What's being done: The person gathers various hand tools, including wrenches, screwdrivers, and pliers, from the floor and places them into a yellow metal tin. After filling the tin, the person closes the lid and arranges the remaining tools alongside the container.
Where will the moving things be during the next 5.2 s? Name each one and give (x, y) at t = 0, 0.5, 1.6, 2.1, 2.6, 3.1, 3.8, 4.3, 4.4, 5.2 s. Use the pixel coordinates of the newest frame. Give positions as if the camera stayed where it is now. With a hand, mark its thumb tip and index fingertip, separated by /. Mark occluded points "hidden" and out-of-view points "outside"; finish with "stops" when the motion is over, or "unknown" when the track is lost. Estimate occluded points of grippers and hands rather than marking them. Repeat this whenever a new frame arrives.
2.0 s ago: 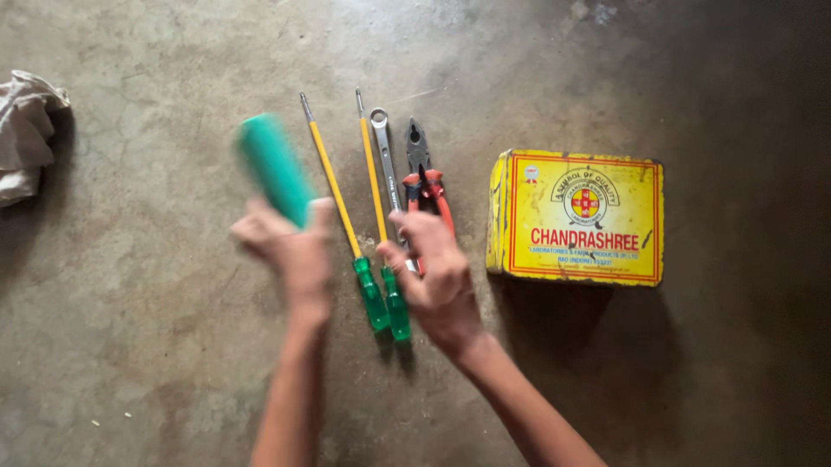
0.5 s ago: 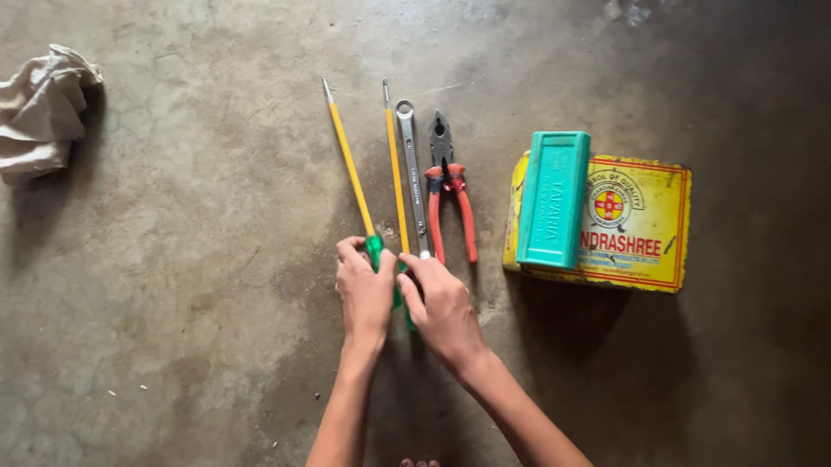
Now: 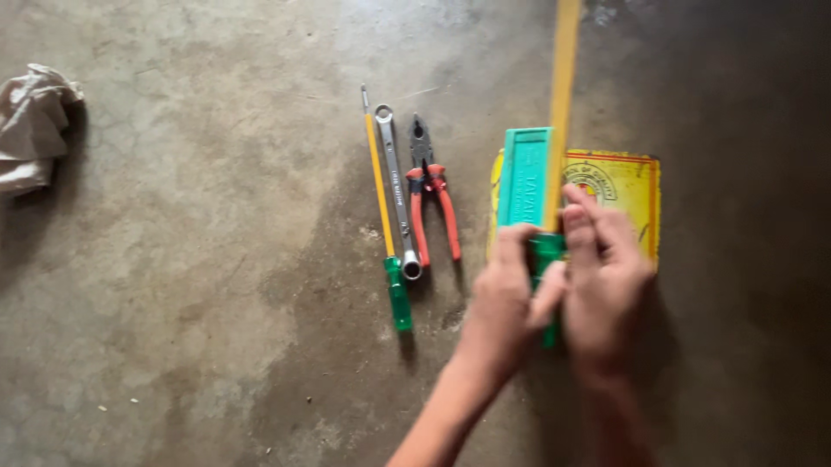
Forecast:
yellow screwdriver with green handle: (557, 149) (595, 202) (613, 177) stops
yellow screwdriver with green handle: (383, 209) (383, 209) (384, 208) (466, 124) (621, 171) (575, 206) (568, 206) (568, 208) (570, 210) (582, 208)
left hand: (559, 262)/(532, 224) (590, 290)/(570, 259) (400, 250)/(380, 246) (474, 170)/(469, 166) (608, 214)/(591, 189) (566, 235)/(565, 201) (564, 230)/(564, 201) (566, 231)/(564, 202) (566, 232)/(565, 202) (467, 194)/(449, 179)
right hand: (576, 220)/(571, 200) (582, 240)/(594, 219) (565, 234)/(561, 217) (502, 237)/(499, 209) (619, 286)/(638, 259) (574, 300)/(590, 274) (583, 303)/(577, 280) (579, 305)/(573, 286) (582, 303)/(576, 285) (611, 287)/(599, 278)

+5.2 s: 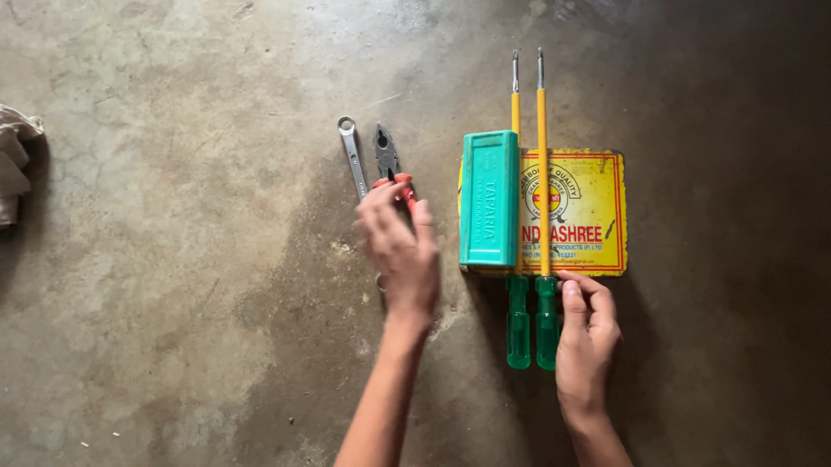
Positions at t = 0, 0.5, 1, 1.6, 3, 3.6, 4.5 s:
silver ring wrench: (362, 192) (363, 203) (348, 200) (652, 221) (558, 205) (572, 188) (572, 188)
red-handled pliers: (393, 183) (393, 183) (393, 183) (393, 183) (393, 183) (393, 183) (471, 166)
left hand: (423, 202)/(405, 188) (387, 245)/(357, 238) (359, 234)/(349, 236) (619, 294)/(610, 284) (544, 258)/(531, 213) (439, 209)/(416, 193) (518, 236)/(455, 195)
right hand: (572, 285)/(561, 275) (577, 270)/(574, 266) (548, 287)/(563, 271) (629, 224)/(617, 214) (554, 211)/(566, 189) (522, 208)/(537, 192) (551, 196)/(539, 170)

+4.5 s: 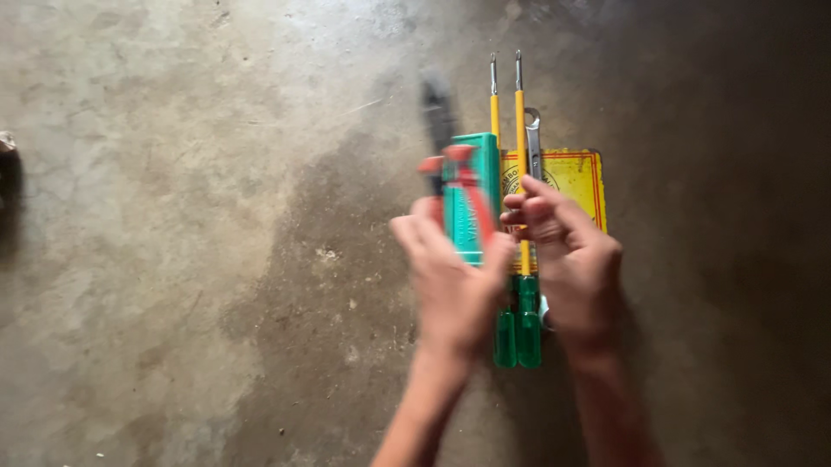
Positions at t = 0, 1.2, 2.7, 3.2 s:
red-handled pliers: (451, 171) (580, 202) stops
left hand: (501, 240)/(436, 201) (585, 268)/(547, 209) (513, 231)/(459, 179) (495, 183)/(420, 128)
right hand: (531, 200)/(520, 173) (598, 213)/(603, 195) (592, 221)/(604, 208) (534, 187)/(609, 117)

